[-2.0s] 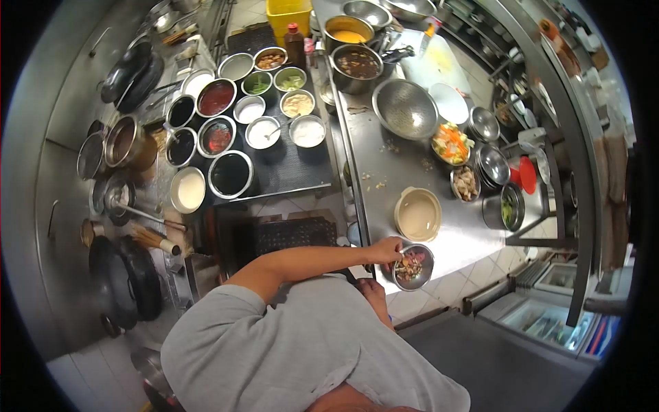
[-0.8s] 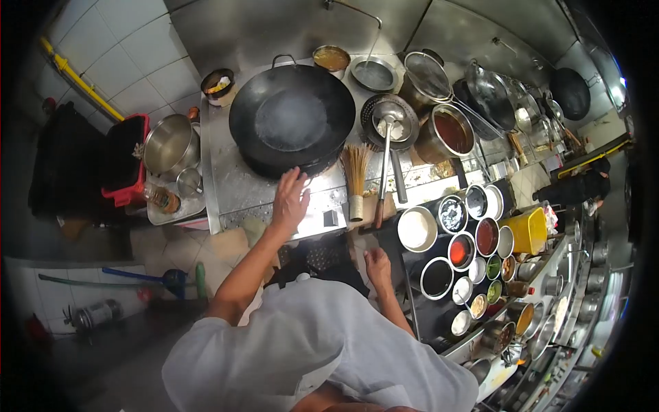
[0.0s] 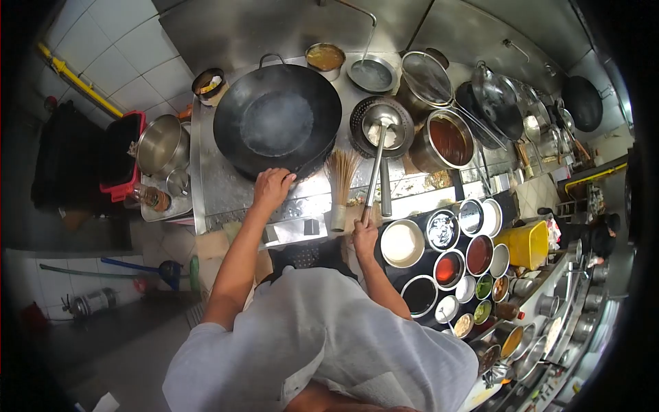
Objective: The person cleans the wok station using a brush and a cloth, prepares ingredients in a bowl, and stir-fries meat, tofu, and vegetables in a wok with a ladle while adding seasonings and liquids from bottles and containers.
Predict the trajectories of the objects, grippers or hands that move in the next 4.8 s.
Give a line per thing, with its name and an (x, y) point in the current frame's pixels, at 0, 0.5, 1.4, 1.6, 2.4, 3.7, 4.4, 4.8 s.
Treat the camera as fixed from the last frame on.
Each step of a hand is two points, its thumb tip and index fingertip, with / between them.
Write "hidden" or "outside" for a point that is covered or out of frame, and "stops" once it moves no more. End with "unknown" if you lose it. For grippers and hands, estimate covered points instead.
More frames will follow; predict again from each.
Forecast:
long-handled steel ladle: (377, 163) (377, 145) (318, 167) (325, 171) (327, 171) (331, 169) (385, 90) (382, 92)
greenish-grey cloth: (238, 233) (238, 233) (238, 233) (238, 233) (238, 233) (238, 233) (234, 235) (221, 263)
left hand: (293, 176)/(288, 176) (288, 177)/(284, 176) (293, 176)/(286, 177) (293, 175)/(286, 178) (292, 177)/(285, 180) (265, 211)/(250, 189) (244, 240)/(227, 239) (225, 264)/(214, 263)
right hand: (356, 221)/(359, 225) (350, 235)/(354, 231) (319, 238)/(322, 247) (324, 239)/(329, 251) (328, 237)/(333, 248) (330, 243)/(333, 251) (381, 107)/(379, 109) (395, 110)/(390, 107)

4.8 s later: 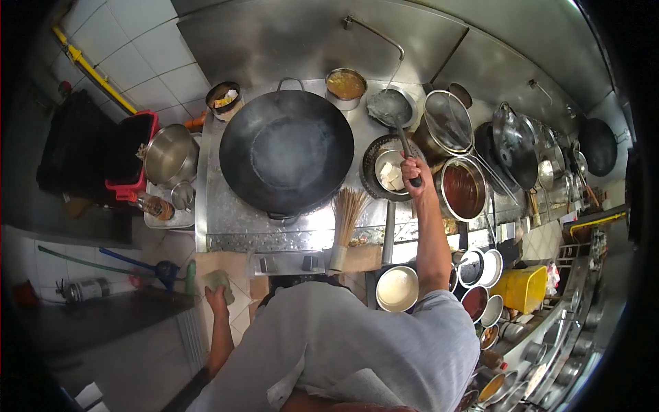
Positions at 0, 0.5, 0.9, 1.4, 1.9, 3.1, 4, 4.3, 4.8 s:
long-handled steel ladle: (401, 134) (402, 129) (393, 105) (399, 126) (380, 109) (232, 103) (274, 86) (365, 103) (407, 189)
greenish-grey cloth: (217, 283) (237, 326) (242, 330) (242, 324) (245, 333) (260, 342) (248, 332) (241, 322) (232, 311)
left hand: (221, 286)/(210, 282) (235, 322)/(241, 320) (244, 325)/(249, 324) (244, 318)/(249, 316) (248, 325)/(252, 322) (263, 335)/(262, 334) (253, 328)/(250, 331) (253, 322)/(249, 321) (236, 316)/(228, 314)
right hand: (411, 158)/(406, 155) (397, 149)/(398, 152) (399, 122)/(403, 126) (399, 141)/(401, 143) (398, 122)/(401, 124) (250, 98)/(254, 98) (310, 130)/(311, 131) (375, 162)/(374, 158) (378, 251)/(394, 240)

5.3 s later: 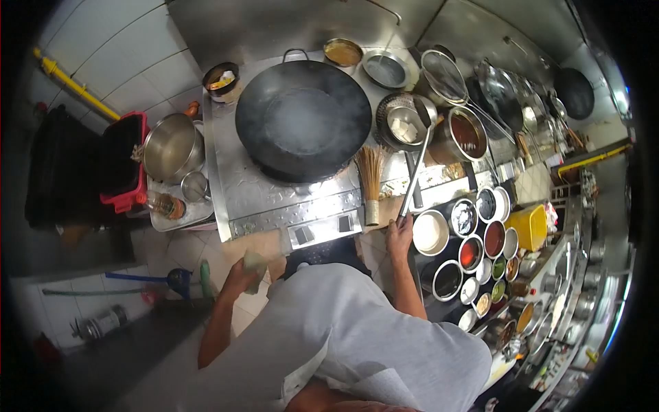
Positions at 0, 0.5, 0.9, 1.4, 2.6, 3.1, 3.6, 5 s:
long-handled steel ladle: (420, 160) (413, 185) (416, 156) (407, 151) stops
greenish-grey cloth: (254, 268) (273, 246) (290, 252) (293, 263) (266, 235) stops
left hand: (257, 273)/(256, 261) (276, 251)/(275, 241) (293, 257)/(291, 247) (295, 268)/(293, 258) (270, 236)/(260, 231) stops
right hand: (393, 220)/(403, 211) (396, 255)/(403, 243) (401, 215)/(412, 203) (399, 209)/(408, 199) stops

